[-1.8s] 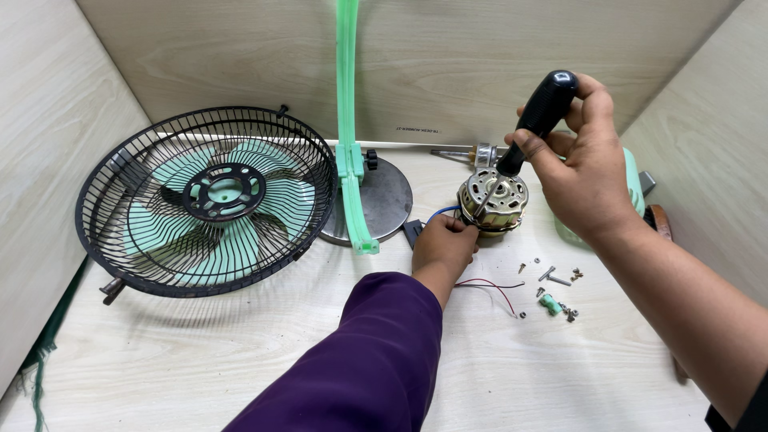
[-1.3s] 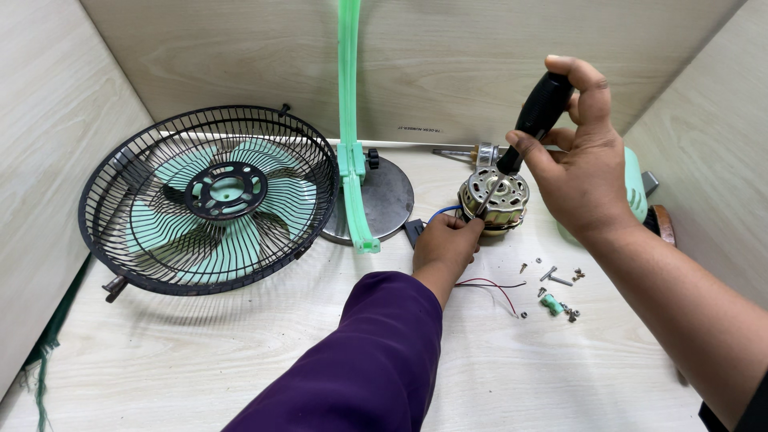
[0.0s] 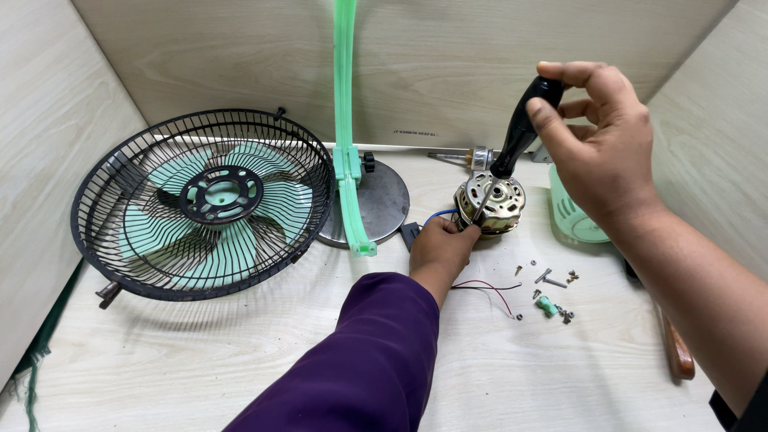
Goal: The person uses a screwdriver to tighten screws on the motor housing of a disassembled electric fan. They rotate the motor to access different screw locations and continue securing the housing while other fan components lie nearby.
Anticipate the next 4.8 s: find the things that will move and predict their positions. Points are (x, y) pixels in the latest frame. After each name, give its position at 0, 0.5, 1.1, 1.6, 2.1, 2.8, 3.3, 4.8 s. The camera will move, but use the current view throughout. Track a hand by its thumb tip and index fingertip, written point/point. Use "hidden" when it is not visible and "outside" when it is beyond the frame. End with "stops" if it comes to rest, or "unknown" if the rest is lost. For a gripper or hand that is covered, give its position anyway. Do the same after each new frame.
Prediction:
right hand: (529, 100)/(540, 70) (514, 101)/(531, 82) (538, 90)/(542, 84) (544, 92)/(551, 90) (535, 92)/(555, 89) (559, 96)/(552, 91) (549, 96)/(550, 90) (536, 99)/(560, 104)

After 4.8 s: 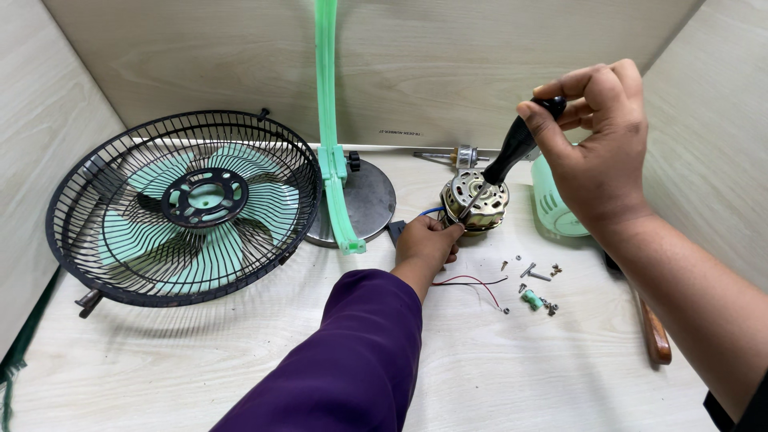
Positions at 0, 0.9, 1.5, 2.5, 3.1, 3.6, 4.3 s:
black-handled screwdriver: (508, 158) (504, 158) (502, 154) (501, 156) (502, 156) (498, 157) (491, 153)
right hand: (522, 98)/(545, 103) (538, 108)/(537, 99) (535, 109)/(525, 92) (518, 105)/(536, 91) (521, 104)/(529, 86) (517, 109)/(535, 95) (509, 105)/(517, 86)

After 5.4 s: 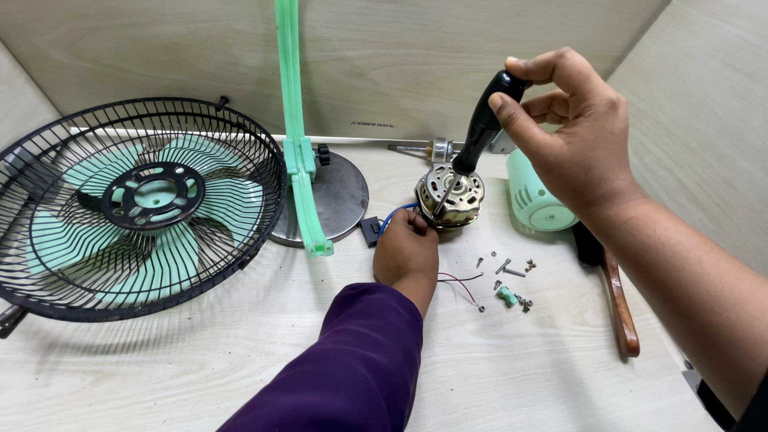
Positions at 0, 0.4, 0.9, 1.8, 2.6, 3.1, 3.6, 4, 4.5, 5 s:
black-handled screwdriver: (473, 146) (469, 148) (462, 145) (462, 146) (459, 150) (466, 148) (479, 150) (488, 153) (485, 150) (476, 151)
left hand: (429, 232)/(423, 231) (431, 230)/(424, 228) (432, 231)/(420, 225) (432, 229)/(421, 223) (434, 230)/(419, 224) (434, 228)/(416, 220) (434, 228)/(418, 217) stops
right hand: (498, 101)/(513, 84) (476, 103)/(490, 73) (465, 94)/(470, 71) (492, 97)/(488, 74) (480, 103)/(478, 91) (500, 94)/(489, 83) (497, 91)/(504, 88) (501, 91)/(516, 98) (495, 86)/(502, 77) (476, 105)/(495, 89)

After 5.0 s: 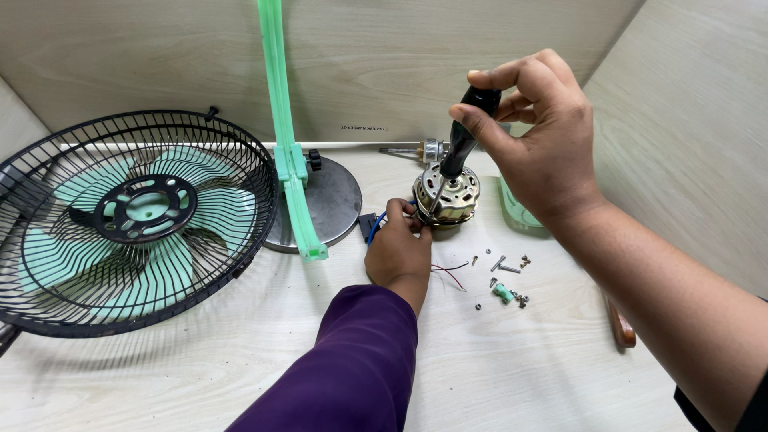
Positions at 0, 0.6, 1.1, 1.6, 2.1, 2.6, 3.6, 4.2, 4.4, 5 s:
left hand: (425, 228)/(410, 215) (427, 228)/(413, 217) (426, 227)/(413, 217) (428, 225)/(414, 214) (436, 231)/(417, 217) (441, 236)/(418, 221) (438, 226)/(418, 219) (436, 224)/(418, 223) (444, 218)/(420, 219) (451, 220)/(419, 219)
right hand: (455, 105)/(474, 88) (468, 101)/(488, 86) (458, 104)/(474, 86) (476, 98)/(477, 84) stops

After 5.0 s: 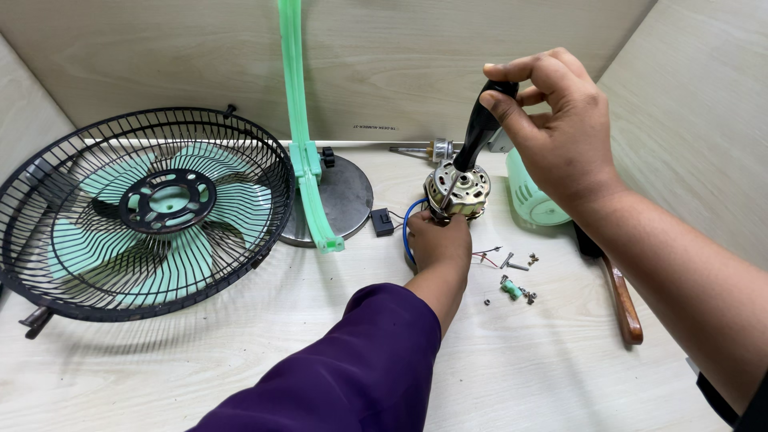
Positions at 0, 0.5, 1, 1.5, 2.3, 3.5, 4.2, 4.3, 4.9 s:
left hand: (461, 216)/(429, 215) (464, 214)/(430, 210) (462, 212)/(428, 213) (463, 210)/(427, 211) (438, 209)/(427, 210) (443, 213)/(429, 212) stops
right hand: (485, 96)/(489, 79) (483, 97)/(489, 80) (489, 97)/(495, 80) (493, 95)/(499, 78) (511, 101)/(487, 77) (485, 92)/(493, 81) (489, 92)/(482, 70) (493, 103)/(484, 62) (498, 92)/(492, 79)

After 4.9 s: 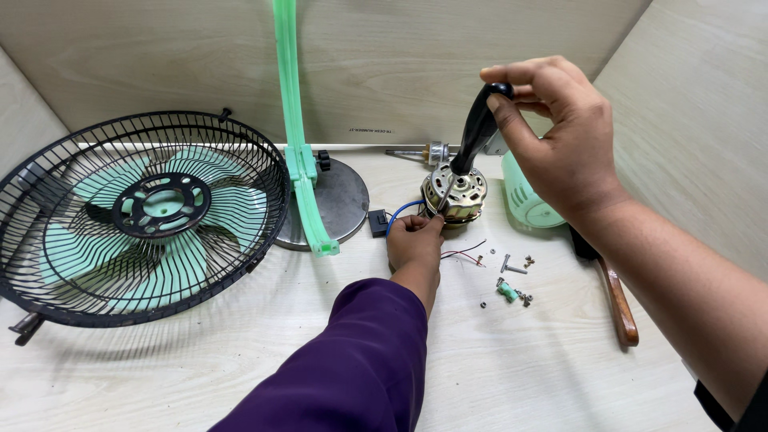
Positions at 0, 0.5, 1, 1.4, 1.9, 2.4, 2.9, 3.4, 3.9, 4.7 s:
black-handled screwdriver: (468, 150) (469, 147) (468, 150) (468, 151) (475, 150) (479, 150) (475, 152) (486, 153) (483, 153) (475, 151)
right hand: (495, 101)/(490, 88) (494, 114)/(479, 82) (475, 118)/(481, 64) (496, 112)/(472, 65) (485, 116)/(498, 85) (500, 113)/(495, 81) (494, 116)/(483, 74) (494, 114)/(511, 90) (518, 108)/(497, 75) (482, 108)/(493, 91)

